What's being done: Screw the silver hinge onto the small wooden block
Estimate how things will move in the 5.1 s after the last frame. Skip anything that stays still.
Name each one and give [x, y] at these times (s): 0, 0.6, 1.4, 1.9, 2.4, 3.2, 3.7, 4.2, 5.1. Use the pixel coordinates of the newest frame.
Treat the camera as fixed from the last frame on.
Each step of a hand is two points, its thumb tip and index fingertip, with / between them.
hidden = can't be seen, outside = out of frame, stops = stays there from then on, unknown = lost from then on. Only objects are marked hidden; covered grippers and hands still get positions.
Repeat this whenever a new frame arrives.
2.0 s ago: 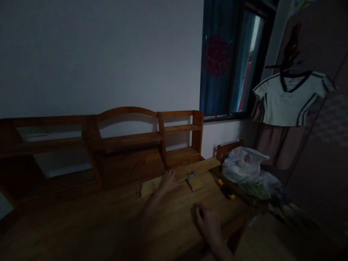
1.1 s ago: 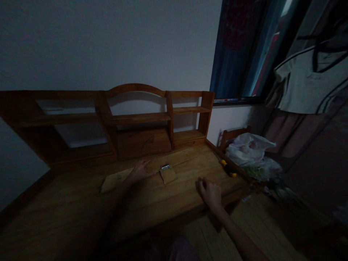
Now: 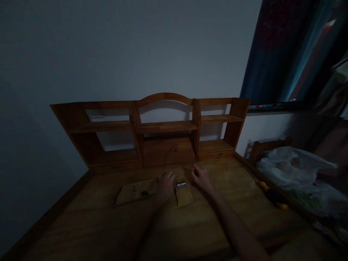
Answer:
black and yellow screwdriver: [269, 192] [269, 192] [269, 192] hidden hidden [179, 157] [179, 157] [178, 159] [177, 160]
right hand: [193, 170]/[191, 168] [185, 184]/[185, 184] [185, 185]/[186, 185] unknown

